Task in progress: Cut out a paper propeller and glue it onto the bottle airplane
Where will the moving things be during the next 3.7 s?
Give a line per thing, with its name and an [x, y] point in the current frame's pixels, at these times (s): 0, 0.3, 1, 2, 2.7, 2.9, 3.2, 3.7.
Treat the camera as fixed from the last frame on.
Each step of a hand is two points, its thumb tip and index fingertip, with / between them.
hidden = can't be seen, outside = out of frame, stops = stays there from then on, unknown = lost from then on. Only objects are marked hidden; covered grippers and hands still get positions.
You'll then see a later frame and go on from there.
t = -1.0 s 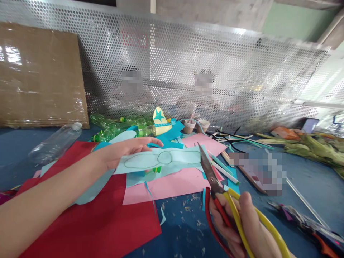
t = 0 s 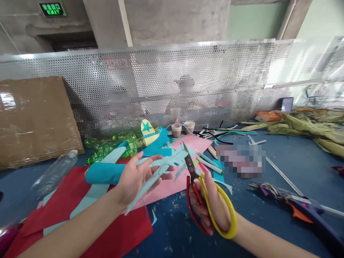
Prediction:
light blue paper with drawn propeller outline: [160, 173] [151, 153] [163, 160] [154, 167] [156, 195] [155, 192] [164, 187] [177, 179]
scissors with red and yellow handles: [196, 181] [196, 180] [193, 184] [193, 184] [193, 179] [190, 192] [194, 186] [199, 177]
left hand: [147, 154]/[161, 156] [148, 157]/[152, 146] [168, 154]/[168, 145] [158, 151]/[174, 162] [179, 196]/[174, 201] [174, 177]/[169, 200] [162, 169]/[184, 171] unknown
right hand: [201, 167]/[194, 201] [201, 167]/[195, 201] [197, 171]/[193, 206] [196, 172]/[193, 204] [179, 203]/[186, 194] [177, 213]/[190, 201] unknown

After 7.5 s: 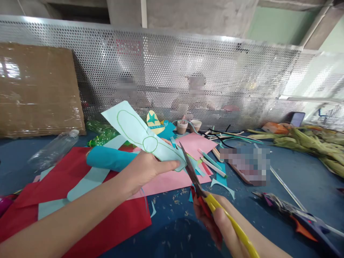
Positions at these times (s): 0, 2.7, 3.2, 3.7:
light blue paper with drawn propeller outline: [147, 141] [155, 133] stops
left hand: [184, 161]/[182, 159] [183, 159]/[177, 157] [183, 162]/[175, 160] [181, 152]/[176, 155]

